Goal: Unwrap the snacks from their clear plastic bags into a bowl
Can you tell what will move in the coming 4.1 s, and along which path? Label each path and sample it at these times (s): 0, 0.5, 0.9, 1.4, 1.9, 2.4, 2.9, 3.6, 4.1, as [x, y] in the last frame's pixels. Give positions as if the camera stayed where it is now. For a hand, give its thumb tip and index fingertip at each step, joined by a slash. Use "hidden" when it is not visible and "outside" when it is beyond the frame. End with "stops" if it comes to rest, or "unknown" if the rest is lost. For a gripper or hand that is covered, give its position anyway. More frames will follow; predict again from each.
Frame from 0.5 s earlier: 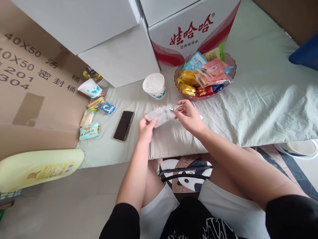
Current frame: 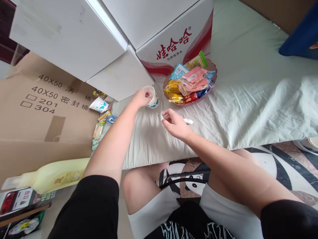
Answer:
blue snack packet in clear wrap: [111, 119] [111, 119] [111, 119] [111, 119] [107, 119] [146, 122] [142, 121] [129, 122] [157, 132]
white utility knife: [184, 120] [184, 120] [184, 120] [184, 120] [184, 120] [180, 117] [182, 112] [179, 115] [180, 116]
right hand: [163, 122]/[163, 117] [161, 122]/[160, 119] [163, 125]/[161, 123] [164, 131]/[163, 130] [163, 132]/[163, 132] [177, 122]/[175, 117] [177, 117]/[178, 119] [174, 121]/[175, 119] [174, 122]/[171, 118]

